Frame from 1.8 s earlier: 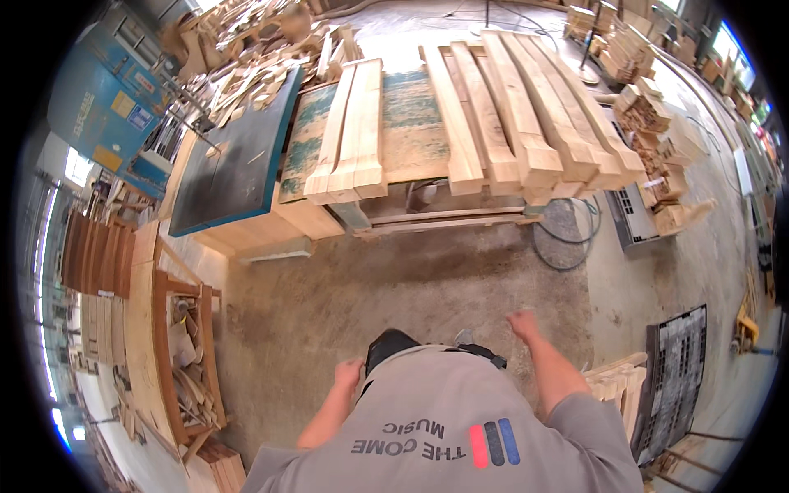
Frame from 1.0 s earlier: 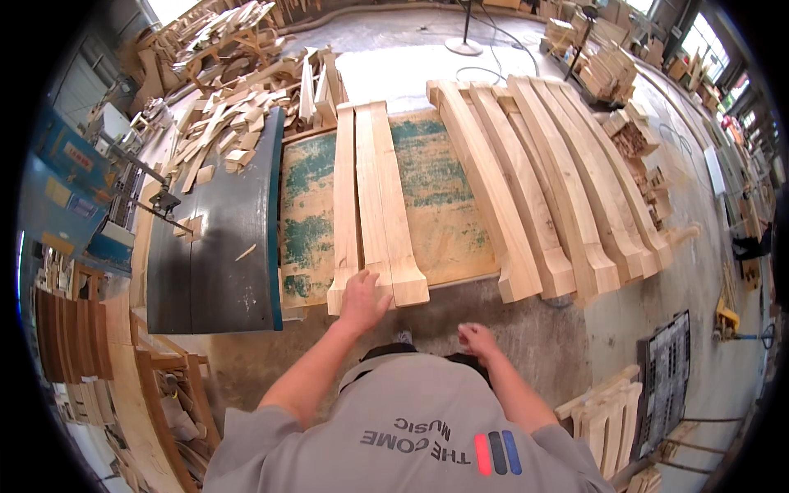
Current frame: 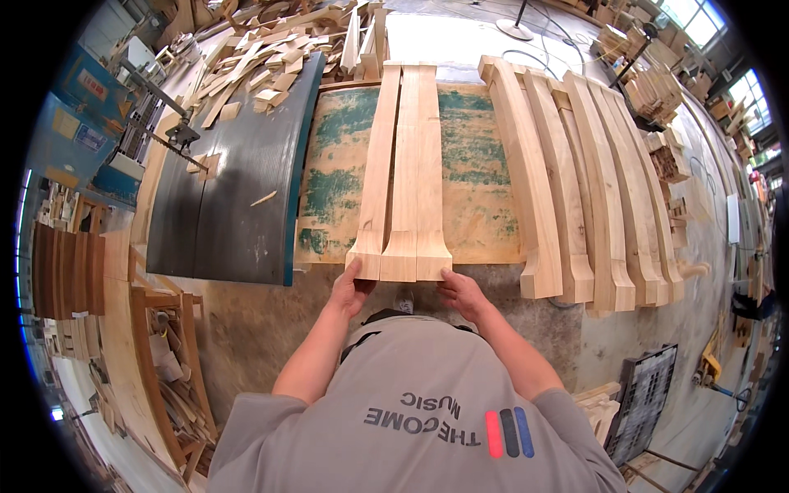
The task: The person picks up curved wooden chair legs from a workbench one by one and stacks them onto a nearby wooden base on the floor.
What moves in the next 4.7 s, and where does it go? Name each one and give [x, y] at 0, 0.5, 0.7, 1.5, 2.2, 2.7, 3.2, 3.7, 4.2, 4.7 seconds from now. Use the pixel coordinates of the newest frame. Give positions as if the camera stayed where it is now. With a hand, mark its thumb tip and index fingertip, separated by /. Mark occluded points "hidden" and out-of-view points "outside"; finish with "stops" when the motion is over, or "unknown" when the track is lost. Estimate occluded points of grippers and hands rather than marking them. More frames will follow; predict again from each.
curved wooden chair leg: [378, 168] [364, 170] [363, 170] [360, 170] [360, 170] [360, 170] [360, 170] [360, 170] [360, 170] [375, 172]
curved wooden chair leg: [406, 168] [406, 168] [406, 168] [406, 168] [400, 168] [396, 169] [394, 170] [387, 176] [387, 176] [399, 185]
left hand: [356, 259]/[364, 259] [336, 262]/[366, 269] [335, 273]/[358, 273] [396, 282]/[402, 278] [380, 272]/[407, 277] [378, 275]/[412, 286] [386, 276]/[402, 276] [379, 288]/[387, 294] [395, 218]/[351, 186] [393, 208]/[359, 173]
right hand: [445, 270]/[439, 275] [448, 269]/[440, 273] [450, 270]/[441, 274] [452, 270]/[443, 276] [454, 271]/[445, 276] [455, 273]/[448, 277] [458, 281]/[455, 285] [500, 354]/[503, 359] [476, 358]/[475, 362] [418, 351]/[418, 356]

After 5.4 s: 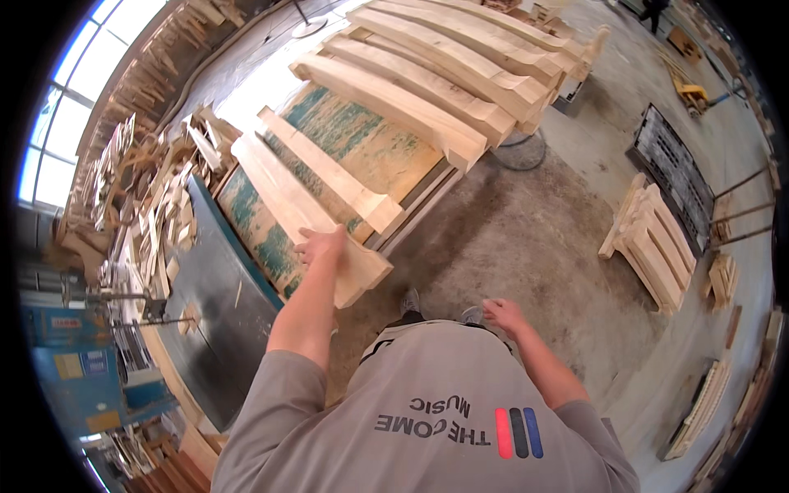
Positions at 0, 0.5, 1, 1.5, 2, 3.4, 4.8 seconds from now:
curved wooden chair leg: [293, 222] [315, 233] [314, 229] [368, 261] [403, 257] [528, 312] [703, 275]
curved wooden chair leg: [306, 211] [328, 219] [325, 214] [375, 245] [408, 240] [546, 297] [711, 267]
left hand: [341, 228]/[298, 232] [375, 243]/[324, 249] [376, 243]/[326, 249] [440, 281]/[401, 271] [308, 199]/[283, 197] [429, 197]/[410, 195] [666, 181]/[647, 178]
right hand: [483, 301]/[480, 306] [408, 281]/[405, 279] [395, 291]/[400, 277] [476, 300]/[475, 280] [524, 301]/[520, 288] [603, 301]/[584, 316] [700, 317]/[689, 330]

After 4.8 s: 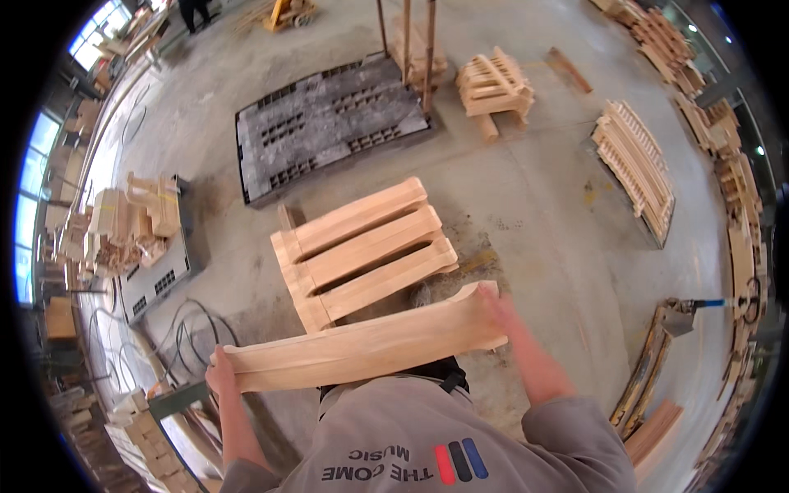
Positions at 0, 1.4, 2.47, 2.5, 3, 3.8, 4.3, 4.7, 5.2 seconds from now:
curved wooden chair leg: [360, 359] [356, 239] [359, 233] [359, 233] [358, 233] [344, 236] [346, 222] stops
curved wooden chair leg: [356, 339] [347, 219] [351, 213] [351, 212] [351, 214] [334, 219] [340, 211] stops
left hand: [220, 348]/[218, 367] [264, 250]/[266, 272] [272, 238]/[276, 251] [272, 238]/[276, 250] [270, 241]/[273, 252] [268, 245]/[268, 258] [351, 362]/[346, 369] [358, 390]/[361, 395] [379, 435]/[382, 436]
right hand: [480, 291]/[488, 306] [427, 175]/[434, 187] [427, 176]/[439, 193] [426, 176]/[437, 192] [425, 173]/[439, 189] [382, 224]/[367, 193] [407, 289]/[413, 266] [457, 314]/[466, 303] [497, 361]/[506, 356]

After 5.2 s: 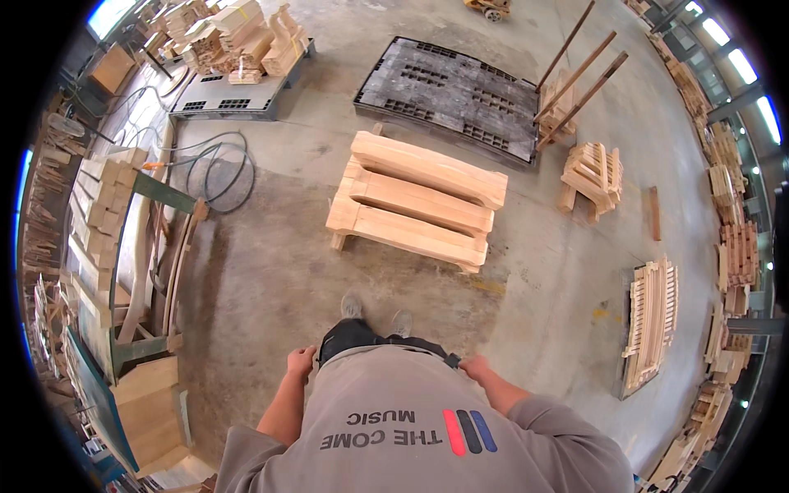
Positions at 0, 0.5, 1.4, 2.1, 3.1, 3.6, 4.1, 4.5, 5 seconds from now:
left hand: [314, 348]/[313, 352] [263, 397]/[265, 403] [258, 420]/[264, 423] [115, 315]/[109, 306] [115, 317]/[111, 306] [117, 317]/[111, 306] [117, 316]/[111, 304] [115, 312]/[111, 301] [115, 324]/[111, 317]
right hand: [456, 363]/[464, 365] [364, 296]/[378, 297] [211, 306]/[218, 298] [120, 267]/[130, 268] [120, 271]/[131, 274] [119, 263]/[131, 262] [106, 243]/[118, 219] [111, 238]/[122, 218] [127, 268]/[140, 264]

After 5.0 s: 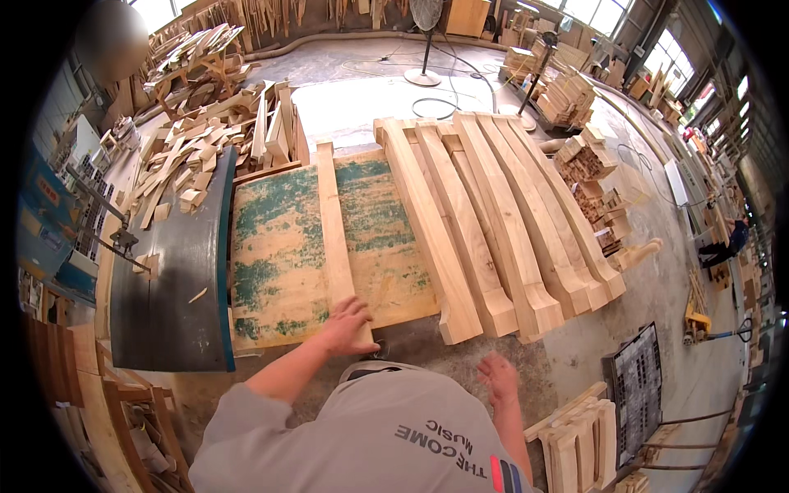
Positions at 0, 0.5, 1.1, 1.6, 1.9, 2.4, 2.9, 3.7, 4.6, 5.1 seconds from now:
curved wooden chair leg: [335, 244] [330, 245] [340, 243] [335, 248] [340, 250] [358, 252] [361, 259] [361, 247] [390, 310] [392, 327]
curved wooden chair leg: [427, 227] [425, 228] [402, 237] [378, 252] [377, 254] [383, 254] [388, 260] [384, 243] [403, 301] [407, 317]
left hand: [373, 341]/[365, 313] [343, 337]/[348, 343] [356, 352]/[339, 346] [340, 338]/[344, 338] [355, 348]/[341, 345] [373, 342]/[375, 342] [382, 350]/[382, 357] [359, 289]/[406, 274] [409, 372]/[448, 345] [377, 211]/[356, 209]
right hand: [493, 352]/[490, 352] [488, 321]/[457, 326] [442, 339]/[435, 333] [423, 349]/[415, 347] [421, 349]/[413, 348] [419, 353]/[413, 351] [424, 345]/[416, 343] [406, 354]/[411, 348] [478, 424]/[459, 412] [478, 423]/[462, 416]

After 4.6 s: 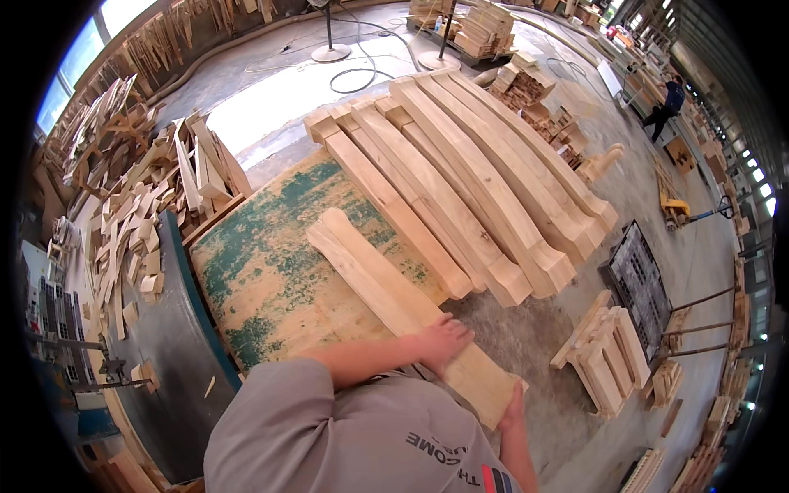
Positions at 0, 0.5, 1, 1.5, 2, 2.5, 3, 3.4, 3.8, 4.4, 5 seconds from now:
curved wooden chair leg: [398, 312] [406, 324] [408, 335] [402, 328] [427, 356] [520, 408] [582, 413] [617, 407] [630, 396] [616, 378] [613, 375]
curved wooden chair leg: [409, 299] [417, 310] [420, 318] [415, 317] [437, 343] [532, 393] [591, 402] [623, 398] [633, 386] [618, 370] [615, 368]
left hand: [443, 366]/[470, 325] [345, 216]/[321, 220] [341, 225]/[320, 228] [334, 215]/[315, 218] [355, 242]/[346, 252] [446, 314]/[429, 315] [578, 320]/[557, 315] [626, 329]/[610, 323] [631, 334]/[617, 331] [607, 321]/[594, 320] [601, 320]/[587, 317]
right hand: [520, 381]/[498, 377] [520, 381]/[502, 379] [518, 386]/[501, 384] [507, 376]/[492, 383] [506, 384]/[488, 397] [584, 419]/[568, 428] [607, 448]/[596, 452] [627, 437]/[615, 444] [639, 415]/[632, 422] [628, 396]/[624, 402] [630, 393]/[625, 398]

